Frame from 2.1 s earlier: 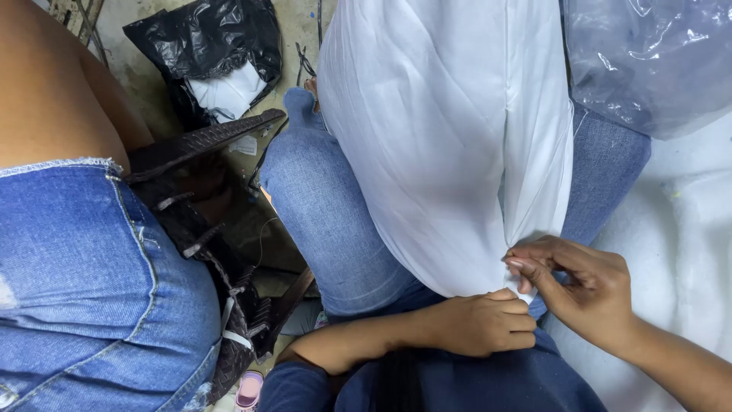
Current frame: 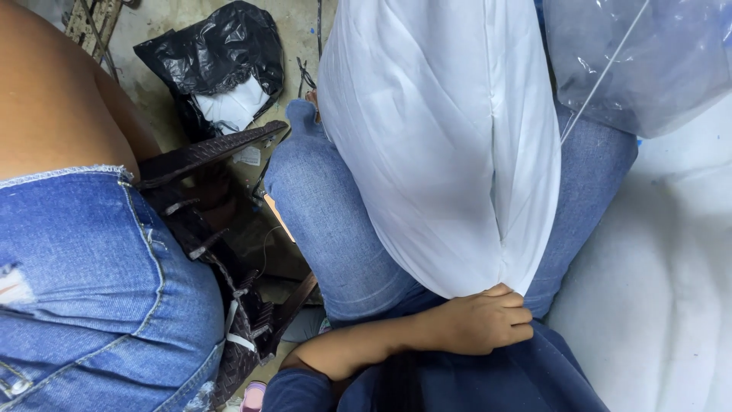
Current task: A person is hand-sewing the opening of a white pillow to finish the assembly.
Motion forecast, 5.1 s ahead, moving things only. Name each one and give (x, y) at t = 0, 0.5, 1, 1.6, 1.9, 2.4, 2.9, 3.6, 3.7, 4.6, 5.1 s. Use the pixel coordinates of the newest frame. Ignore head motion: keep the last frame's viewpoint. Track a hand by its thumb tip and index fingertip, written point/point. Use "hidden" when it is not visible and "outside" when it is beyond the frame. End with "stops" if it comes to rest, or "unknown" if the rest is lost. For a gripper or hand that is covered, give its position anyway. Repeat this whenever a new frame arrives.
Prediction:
white pillow: (441, 135) (443, 129) (443, 130) (444, 136) (445, 135) (446, 135) (446, 135) (444, 135) (445, 135) (444, 137) (454, 143)
left hand: (507, 315)/(508, 333) (497, 322)/(514, 334) (503, 318)/(514, 330) (508, 316)/(515, 328) (509, 317)/(517, 328) (509, 317)/(514, 328) (514, 318)/(524, 326) (518, 317)/(519, 327) (517, 316)/(518, 326) (513, 321)/(518, 329) (521, 326)/(526, 336)

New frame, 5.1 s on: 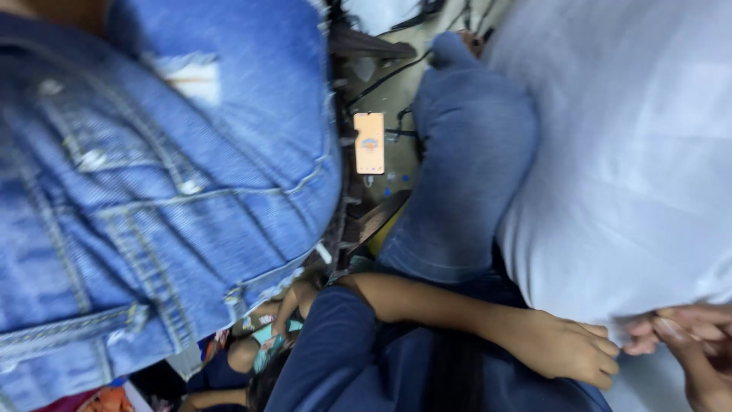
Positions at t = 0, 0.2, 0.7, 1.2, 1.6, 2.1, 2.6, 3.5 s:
white pillow: (623, 160) (613, 156) (619, 162) (629, 163) (644, 152) (651, 141) stops
right hand: (663, 319)/(663, 313) (676, 316)/(651, 320) (687, 318)/(668, 322) (675, 299)/(652, 319) (675, 312)/(659, 310) stops

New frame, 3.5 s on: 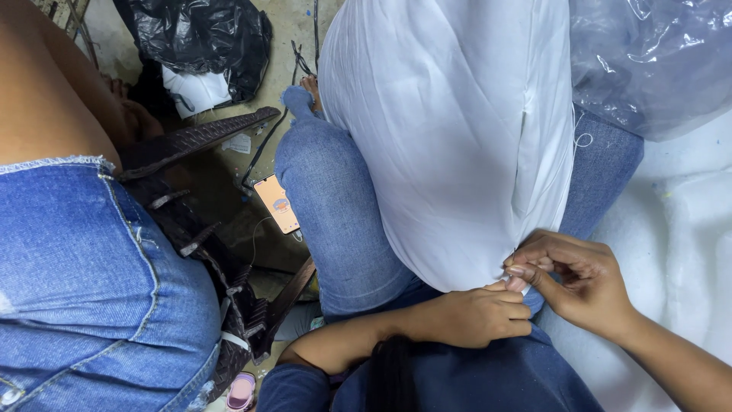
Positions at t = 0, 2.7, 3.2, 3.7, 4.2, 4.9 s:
sewing needle with white thread: (510, 263) hidden (518, 256) (514, 245) (512, 242) (509, 241)
left hand: (510, 322)/(518, 331) (494, 316)/(512, 330) (507, 316)/(513, 327) (509, 316)/(519, 327) stops
right hand: (516, 266)/(508, 266) (590, 239)/(590, 229) (517, 271)/(515, 263) (514, 264)/(511, 259) (515, 263)/(512, 256) (514, 258)/(508, 246)

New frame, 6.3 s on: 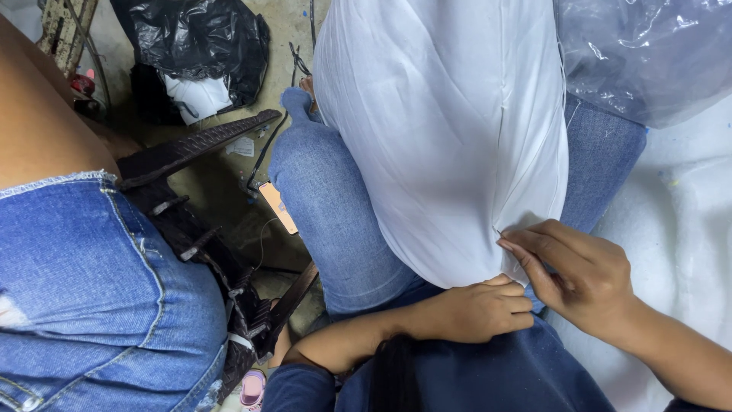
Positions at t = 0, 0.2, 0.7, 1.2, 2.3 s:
right hand: (515, 244)/(509, 239) (516, 244)/(508, 237) (520, 198)/(510, 192) (510, 193)/(507, 193) (507, 232)/(509, 233)

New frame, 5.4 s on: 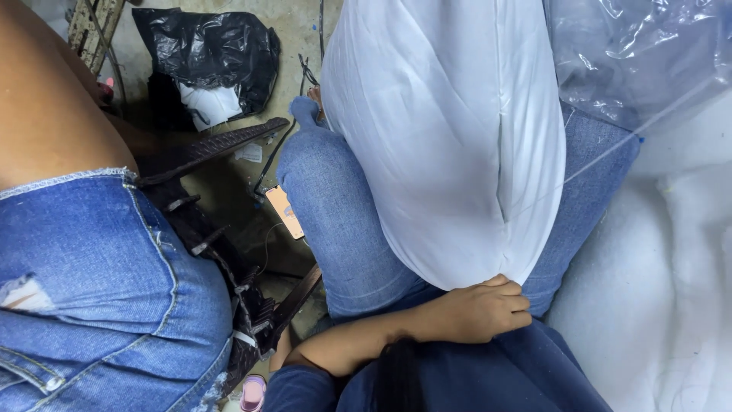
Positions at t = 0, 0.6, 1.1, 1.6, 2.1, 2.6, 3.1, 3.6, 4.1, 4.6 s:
sewing needle with white thread: hidden hidden (549, 231) (506, 235) stops
left hand: (503, 309)/(511, 322) (506, 308)/(511, 323) (513, 308)/(512, 319) stops

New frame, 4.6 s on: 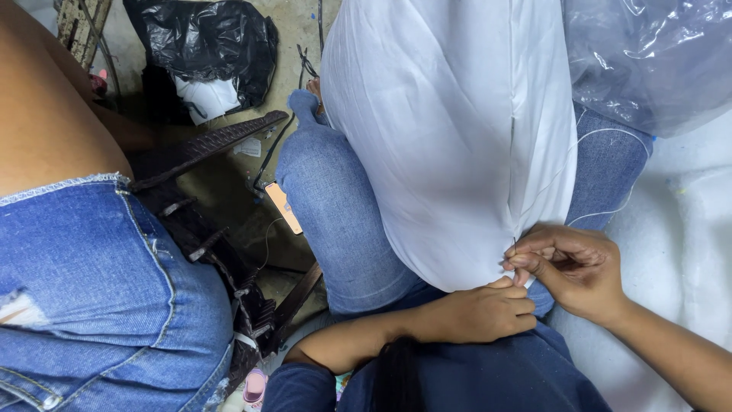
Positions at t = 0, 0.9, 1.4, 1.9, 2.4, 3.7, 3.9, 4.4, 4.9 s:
sewing needle with white thread: (514, 246) (496, 218) hidden hidden hidden (507, 237) (506, 236) (502, 233) (507, 242)
left hand: (522, 314)/(516, 323) (517, 314)/(515, 323) (517, 315)/(515, 324) (510, 313)/(512, 325) (505, 308)/(509, 322) (517, 315)/(513, 323) stops
right hand: (516, 259)/(512, 253) (492, 226)/(510, 231) (624, 184)/(640, 190) unknown

